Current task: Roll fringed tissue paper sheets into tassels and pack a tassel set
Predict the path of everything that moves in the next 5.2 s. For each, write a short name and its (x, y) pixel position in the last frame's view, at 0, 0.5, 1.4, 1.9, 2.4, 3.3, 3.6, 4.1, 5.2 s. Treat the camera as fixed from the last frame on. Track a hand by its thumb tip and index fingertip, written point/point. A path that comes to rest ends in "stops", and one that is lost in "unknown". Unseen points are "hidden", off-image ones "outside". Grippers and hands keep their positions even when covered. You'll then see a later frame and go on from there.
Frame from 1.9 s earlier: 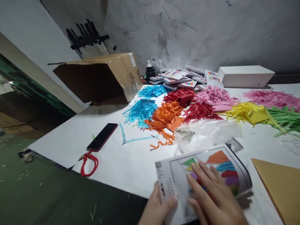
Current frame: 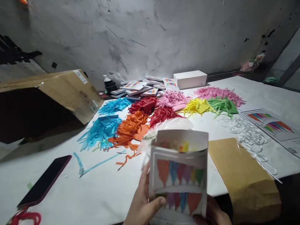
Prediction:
printed tassel garland package: (179, 181) (159, 200) (158, 194) (158, 194) (159, 198) (158, 202) (157, 205) (155, 207) (149, 205)
left hand: (165, 201)/(162, 174) (147, 203)/(146, 187) (127, 183)/(131, 168) (133, 176)/(137, 163) (130, 176)/(139, 167) (143, 176)/(140, 182) (143, 178)/(144, 179) (146, 188)/(145, 186) (144, 181)/(150, 177)

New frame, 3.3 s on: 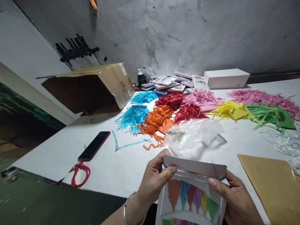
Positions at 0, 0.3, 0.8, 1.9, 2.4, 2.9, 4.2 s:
printed tassel garland package: (192, 199) (191, 201) (189, 202) (183, 197) (185, 196) (187, 196) (199, 202)
left hand: (178, 167)/(172, 171) (177, 168)/(177, 170) (183, 180)/(179, 177) (179, 172)/(182, 170) (182, 173)/(181, 171) (182, 173)/(182, 170) (196, 181)/(196, 178)
right hand: (208, 177)/(203, 167) (206, 179)/(206, 172) (215, 183)/(203, 179) (203, 177)/(187, 163) (205, 181)/(192, 165) (212, 179)/(197, 169) (210, 182)/(211, 193)

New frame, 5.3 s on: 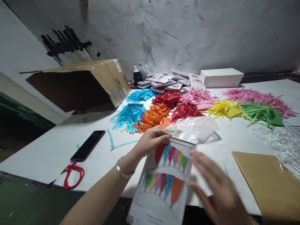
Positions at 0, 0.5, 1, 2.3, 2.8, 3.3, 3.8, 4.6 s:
printed tassel garland package: (163, 181) (172, 174) (166, 178) (199, 152) (199, 152) hidden hidden hidden
brown paper sheet: (268, 184) (268, 184) (268, 184) (260, 181) (249, 168) (256, 164) (246, 159) (235, 160)
left hand: (174, 139)/(173, 140) (183, 143)/(180, 146) (192, 160)/(197, 161) (238, 153)/(242, 152) (244, 134)/(234, 134) (254, 146)/(248, 148) (258, 157)/(258, 161) (259, 157)/(255, 161)
right hand: (188, 182)/(185, 160) (150, 210)/(149, 176) (194, 172)/(189, 167) (280, 187)/(291, 180) (272, 183)/(293, 176) (286, 179)/(299, 178) (270, 167)/(268, 160) (265, 168)/(261, 161)

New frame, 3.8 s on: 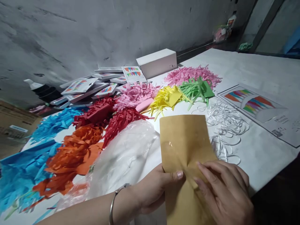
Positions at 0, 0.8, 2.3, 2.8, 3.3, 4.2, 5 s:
brown paper sheet: (187, 166) (180, 171) (199, 164) stops
left hand: (187, 174)/(195, 167) (188, 175)/(192, 170) outside/(127, 200) outside/(92, 217) unknown
right hand: (204, 176)/(201, 167) (201, 178)/(195, 172) unknown

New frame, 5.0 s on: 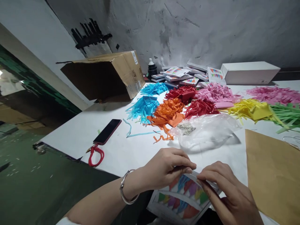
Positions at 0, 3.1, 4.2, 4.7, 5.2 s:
printed tassel garland package: (180, 199) (183, 67) stops
brown paper sheet: (274, 175) (258, 161) (259, 150) stops
left hand: (193, 171)/(199, 171) (198, 148)/(210, 141) (182, 126)/(186, 126) (232, 110)/(233, 112) (289, 128)/(291, 126)
right hand: (204, 181)/(199, 181) (236, 168)/(234, 154) unknown

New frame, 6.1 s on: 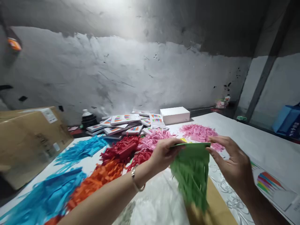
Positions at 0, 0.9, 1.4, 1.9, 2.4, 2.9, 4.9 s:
stack of green fringed tissue sheets: (192, 167) outside outside outside outside outside (201, 132)
left hand: (182, 146)/(185, 146) outside outside unknown
right hand: (210, 150)/(209, 144) outside (110, 224)/(117, 210) outside outside outside unknown

